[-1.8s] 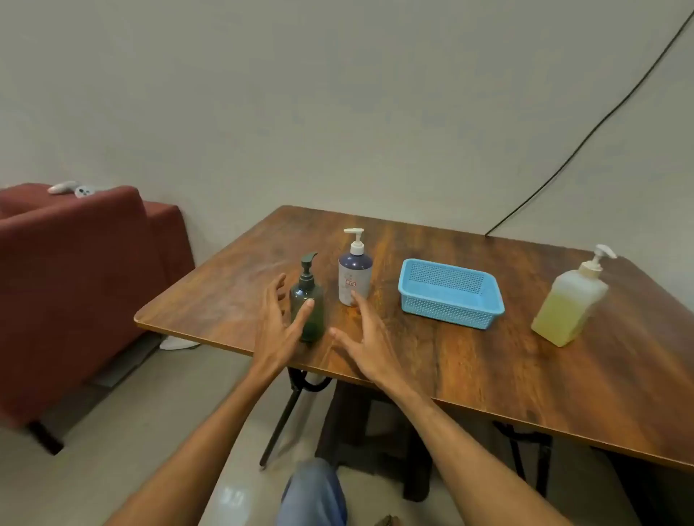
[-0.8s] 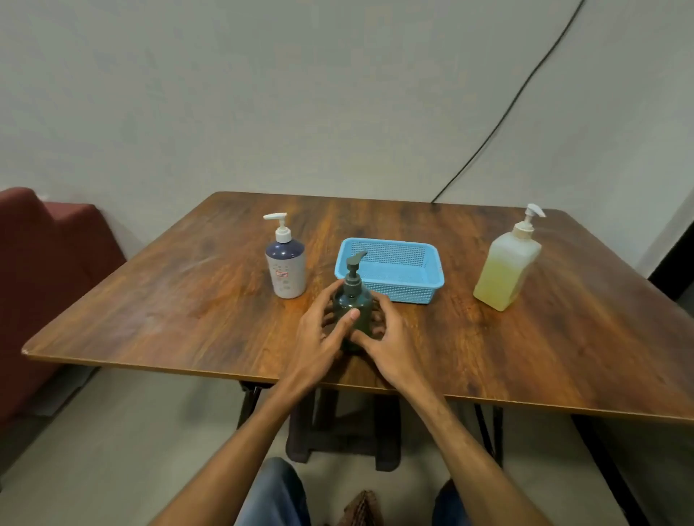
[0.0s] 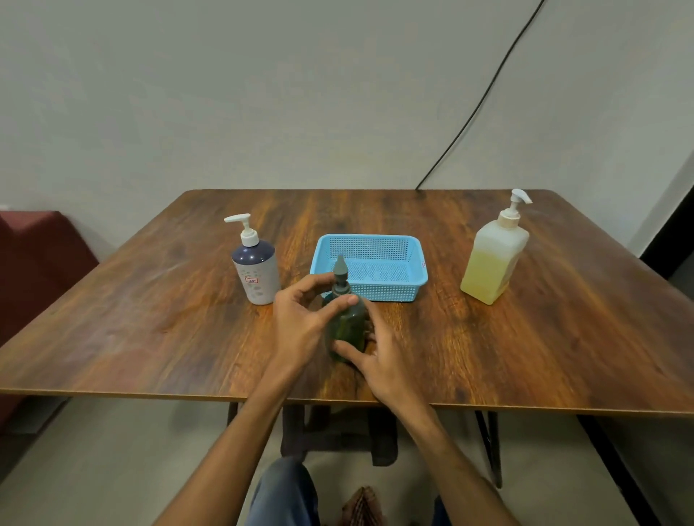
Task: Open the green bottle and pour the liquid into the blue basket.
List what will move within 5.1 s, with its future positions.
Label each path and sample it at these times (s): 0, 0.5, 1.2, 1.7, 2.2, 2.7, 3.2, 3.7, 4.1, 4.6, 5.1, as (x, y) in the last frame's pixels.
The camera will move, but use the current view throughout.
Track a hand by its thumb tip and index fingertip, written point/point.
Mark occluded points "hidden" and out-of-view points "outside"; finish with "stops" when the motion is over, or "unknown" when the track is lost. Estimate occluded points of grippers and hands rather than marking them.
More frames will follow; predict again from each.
green pump with yellow tube: (340, 280) (342, 282) (342, 280) (345, 276) (309, 244) (248, 289) (273, 327) (269, 325) stops
left hand: (350, 298)/(342, 276) (353, 293)/(345, 268) (351, 293)/(343, 262) (356, 289)/(340, 268) (326, 247)/(306, 233) (263, 295)/(246, 280) (284, 331)/(276, 315) (286, 331)/(266, 310) (281, 326)/(266, 307) (444, 313)/(440, 287) (465, 273)/(458, 248)
right hand: (332, 339)/(354, 290) (336, 340)/(355, 291) (334, 338)/(355, 289) (335, 339)/(355, 292) (332, 338)/(353, 293) (332, 340)/(355, 294) (332, 340)/(355, 295) (330, 341)/(355, 293) (338, 341)/(365, 296) (457, 293)/(475, 274) (472, 274)/(530, 242)

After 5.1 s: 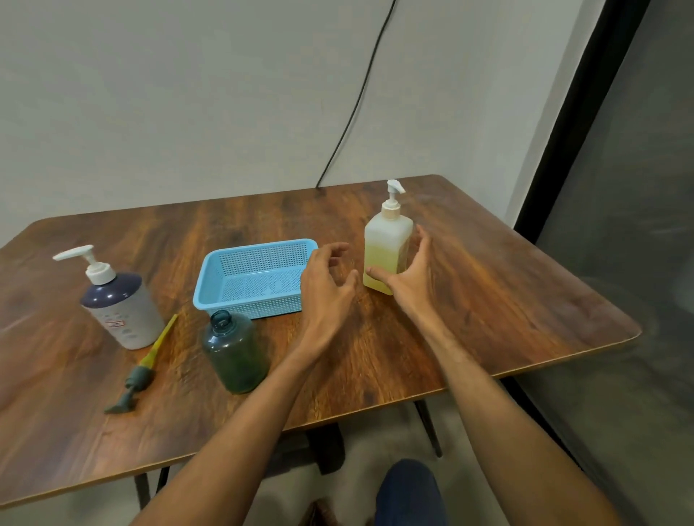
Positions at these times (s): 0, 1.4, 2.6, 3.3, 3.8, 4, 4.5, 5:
white bottle of yellow liquid: (387, 252) (337, 331) stops
white pump with white tube: (391, 200) (335, 268) stops
left hand: (357, 270)/(346, 246) (355, 331)/(311, 284) stops
right hand: (365, 270)/(413, 229) (358, 350)/(369, 282) (311, 288)/(334, 269) (325, 289)/(325, 266) (327, 290)/(324, 268) (307, 285)/(331, 268) (304, 283)/(329, 268) (304, 286)/(332, 261)

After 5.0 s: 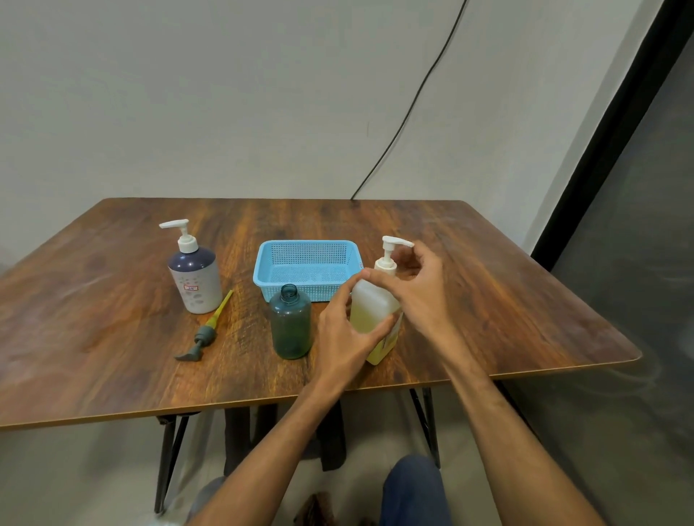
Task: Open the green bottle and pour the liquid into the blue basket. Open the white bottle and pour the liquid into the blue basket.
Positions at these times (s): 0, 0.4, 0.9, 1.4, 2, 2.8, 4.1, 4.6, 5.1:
white bottle of yellow liquid: (376, 314) (376, 314) (379, 313) (378, 313) (378, 313) (379, 313) (375, 316) (353, 301) (341, 289)
white pump with white tube: (387, 258) (383, 256) (399, 231) (436, 191) (475, 167) (421, 304) hidden hidden hidden
left hand: (397, 312)/(362, 271) (397, 312)/(363, 269) (398, 314)/(364, 271) (396, 316)/(363, 271) (398, 316)/(362, 271) (399, 316)/(363, 270) (309, 328)/(293, 309) (316, 332)/(283, 287) (312, 331)/(283, 288)
right hand: (364, 271)/(386, 255) (368, 271)/(387, 252) (393, 239)/(398, 222) (429, 192)/(443, 173) (467, 169)/(484, 153) (414, 304)/(414, 299) (353, 332)/(382, 289) (336, 330)/(361, 282) (341, 317)/(349, 270)

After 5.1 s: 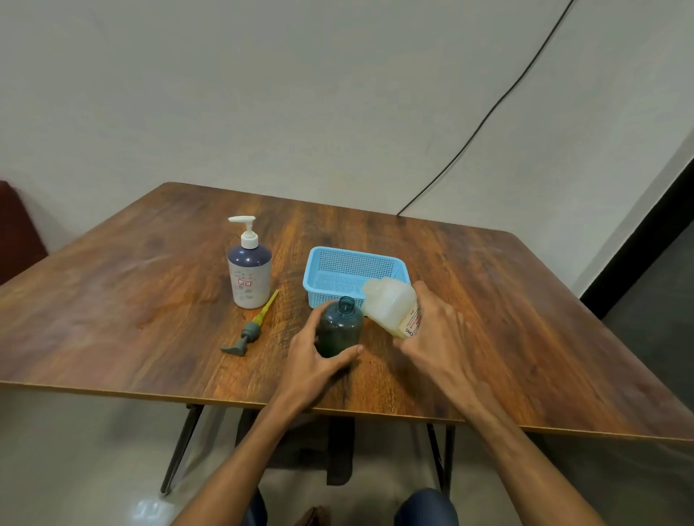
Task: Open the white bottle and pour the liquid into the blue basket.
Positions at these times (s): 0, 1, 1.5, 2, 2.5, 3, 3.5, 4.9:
right hand: (390, 337)/(406, 291) (411, 340)/(408, 288) (413, 341)/(410, 286) (418, 339)/(410, 284) (414, 335)/(410, 279) (414, 335)/(410, 281) (414, 332)/(410, 276) (419, 335)/(411, 281)

